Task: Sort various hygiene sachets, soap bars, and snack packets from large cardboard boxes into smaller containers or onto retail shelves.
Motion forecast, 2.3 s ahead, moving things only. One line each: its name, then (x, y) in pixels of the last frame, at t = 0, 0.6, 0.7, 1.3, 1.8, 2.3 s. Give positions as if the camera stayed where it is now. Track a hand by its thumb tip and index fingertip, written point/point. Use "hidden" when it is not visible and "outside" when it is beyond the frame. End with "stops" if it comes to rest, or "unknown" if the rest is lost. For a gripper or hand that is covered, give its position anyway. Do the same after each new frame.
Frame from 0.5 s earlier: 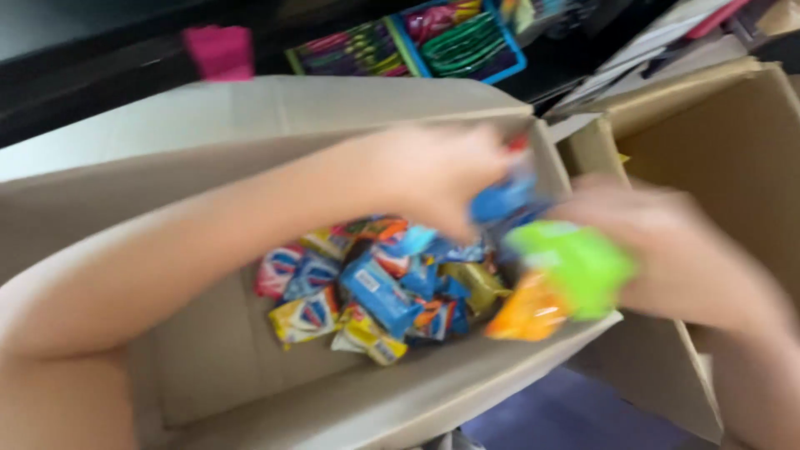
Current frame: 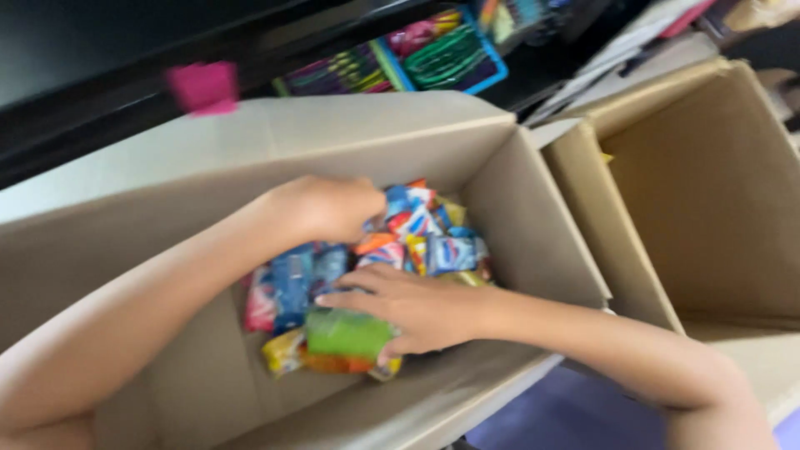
small blue packet: hidden (578, 331) (578, 331) (577, 331) (599, 270) (643, 213)
blue and orange sachet: hidden (547, 209) (547, 209) (547, 209) (626, 194) (606, 187)
yellow snack packets: hidden (593, 146) (593, 146) (593, 146) (593, 146) (575, 143)
left hand: (357, 244)/(378, 227) (611, 192)/(622, 189) (599, 195)/(607, 193) (536, 218)/(539, 212) (584, 205)/(593, 190) (578, 192)/(586, 170)
right hand: (384, 354)/(328, 292) (609, 296)/(603, 273) (595, 306)/(593, 286) (574, 326)/(560, 316) (609, 267)/(600, 263) (658, 218)/(646, 209)

